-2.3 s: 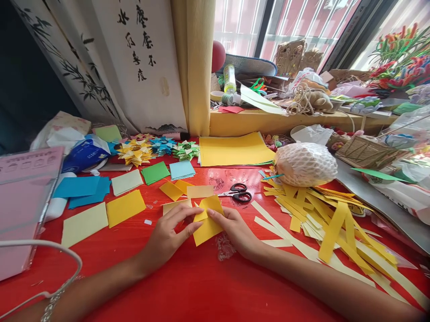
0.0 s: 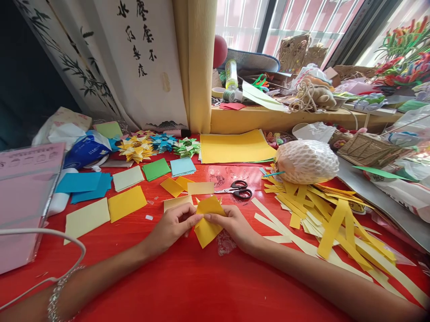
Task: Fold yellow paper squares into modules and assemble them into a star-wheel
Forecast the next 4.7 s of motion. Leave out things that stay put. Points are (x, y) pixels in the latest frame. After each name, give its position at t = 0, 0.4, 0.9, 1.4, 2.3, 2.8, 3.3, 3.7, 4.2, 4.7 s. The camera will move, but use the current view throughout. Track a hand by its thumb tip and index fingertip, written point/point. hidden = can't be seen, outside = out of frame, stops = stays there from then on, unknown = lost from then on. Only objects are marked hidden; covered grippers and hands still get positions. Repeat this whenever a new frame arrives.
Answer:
yellow origami paper: (209, 224) (210, 216) (204, 226) (207, 228) (205, 230) (204, 232) (203, 232) (207, 226) (207, 228) (207, 230)
left hand: (202, 215)/(195, 225) (200, 215)/(193, 225) (197, 211)/(194, 222) (195, 208)/(190, 222) stops
right hand: (207, 214)/(203, 220) (210, 207)/(206, 212) (202, 219)/(200, 223) (207, 211)/(199, 206) (211, 214)/(201, 215) (213, 217)/(210, 225) (204, 218)/(203, 206) (210, 211)/(202, 204) (213, 213)/(201, 206) (212, 216)/(199, 208)

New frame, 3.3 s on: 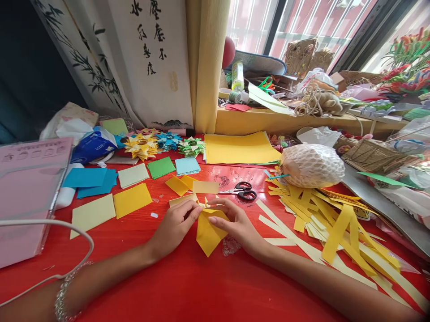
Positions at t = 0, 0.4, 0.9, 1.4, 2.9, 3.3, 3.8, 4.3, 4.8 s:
left hand: (202, 208)/(201, 220) (204, 208)/(203, 218) (203, 208)/(200, 219) (204, 207)/(197, 220) (205, 211)/(206, 218) (206, 211)/(206, 218) (206, 209)/(205, 219) (205, 207)/(203, 217) (201, 209)/(205, 204)
right hand: (211, 218)/(210, 205) (217, 211)/(208, 204) (219, 213)/(208, 206) (218, 216)/(206, 208) (215, 208)/(206, 204) (214, 210)/(206, 206) (213, 213)/(205, 211) (212, 215)/(206, 203) (220, 204)/(213, 200)

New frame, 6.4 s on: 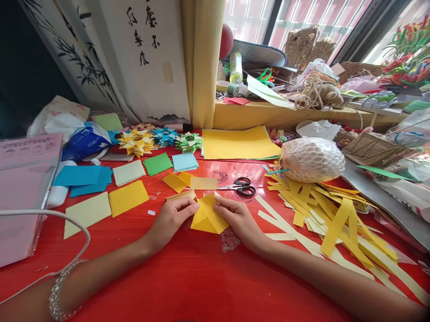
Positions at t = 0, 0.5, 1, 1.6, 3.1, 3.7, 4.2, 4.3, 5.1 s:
yellow origami paper: (209, 216) (210, 220) (209, 217) (210, 217) (208, 226) (207, 226) (211, 218) (212, 217) (209, 222)
left hand: (200, 204)/(193, 221) (200, 206)/(197, 218) (202, 204)/(203, 206) (201, 199)/(204, 201) (203, 210)/(203, 214) (203, 207)/(204, 215) (202, 203)/(204, 209) (204, 206)/(205, 211) (200, 205)/(203, 214)
right hand: (215, 206)/(205, 199) (213, 206)/(206, 208) (213, 208)/(206, 203) (217, 206)/(206, 206) (209, 214)/(202, 210) (209, 212)/(205, 220) (214, 207)/(212, 210) (216, 205)/(215, 211) (218, 209)/(205, 206)

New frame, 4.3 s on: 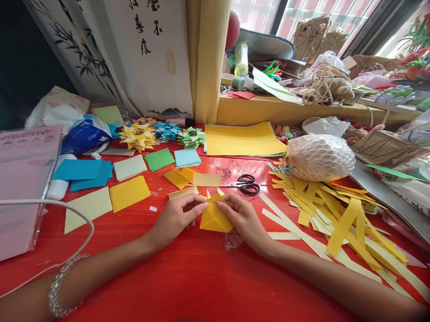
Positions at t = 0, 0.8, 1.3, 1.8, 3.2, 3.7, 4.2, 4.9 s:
yellow origami paper: (215, 216) (212, 220) (212, 220) (213, 220) (210, 226) (205, 220) (214, 193) (207, 204)
left hand: (207, 204)/(209, 209) (204, 202)/(206, 212) (204, 201)/(206, 211) (204, 199)/(202, 213) (206, 207)/(206, 214) (201, 199)/(199, 209) (198, 196)/(197, 198) (206, 202)/(202, 209)
right hand: (219, 203)/(218, 209) (222, 207)/(208, 204) (221, 208)/(209, 205) (222, 208)/(209, 207) (212, 211)/(207, 215) (214, 208)/(216, 214) (215, 206)/(211, 209) (214, 206)/(211, 219)

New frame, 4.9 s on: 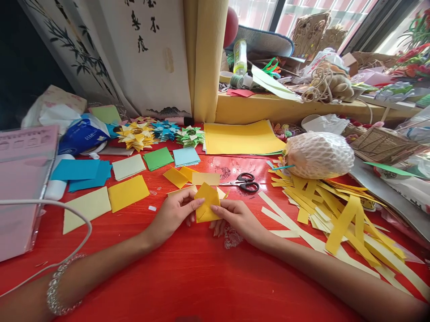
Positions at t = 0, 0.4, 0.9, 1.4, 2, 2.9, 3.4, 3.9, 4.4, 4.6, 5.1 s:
yellow origami paper: (206, 203) (208, 209) (208, 213) (209, 216) (208, 201) (209, 206) (210, 205) (212, 206) (212, 203) (206, 217) (203, 213)
left hand: (205, 201)/(201, 208) (205, 201)/(206, 199) (201, 200)/(209, 196) (201, 204)/(210, 205) (201, 197)/(203, 196) (202, 200)/(206, 200) (202, 202)/(206, 202) (209, 209)/(209, 208) (210, 210)/(209, 212) (209, 209)/(210, 206) (204, 201)/(202, 203)
right hand: (213, 205)/(210, 218) (217, 200)/(211, 208) (219, 198)/(210, 193) (219, 198)/(210, 197) (215, 202)/(206, 198) (219, 201)/(212, 199) (221, 201)/(213, 200) (218, 198)/(211, 193) (214, 206)/(209, 189) (211, 215)/(204, 190) (211, 212)/(207, 221)

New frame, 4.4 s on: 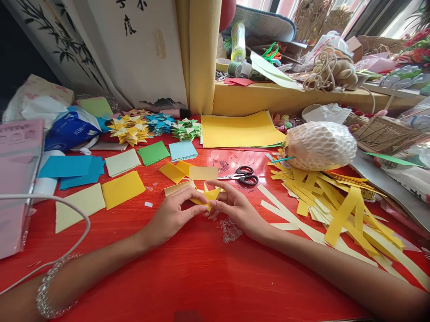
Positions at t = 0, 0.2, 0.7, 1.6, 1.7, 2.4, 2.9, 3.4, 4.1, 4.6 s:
yellow origami paper: (210, 198) (203, 212) (201, 208) (207, 201) (205, 205) (205, 203) (206, 194) stops
left hand: (207, 205)/(207, 207) (207, 203)/(208, 200) (201, 196)/(199, 198) (204, 199)/(203, 205) (206, 201)/(205, 206) (204, 199)/(202, 206) (200, 196)/(202, 191) (199, 196)/(203, 192) stops
right hand: (212, 201)/(206, 183) (209, 210)/(201, 184) (208, 206)/(205, 216) (210, 203)/(213, 209) (209, 205)/(211, 212) (210, 201)/(213, 211) (214, 194)/(214, 188) (217, 194)/(217, 190) (215, 197)/(209, 196) (215, 196)/(207, 193)

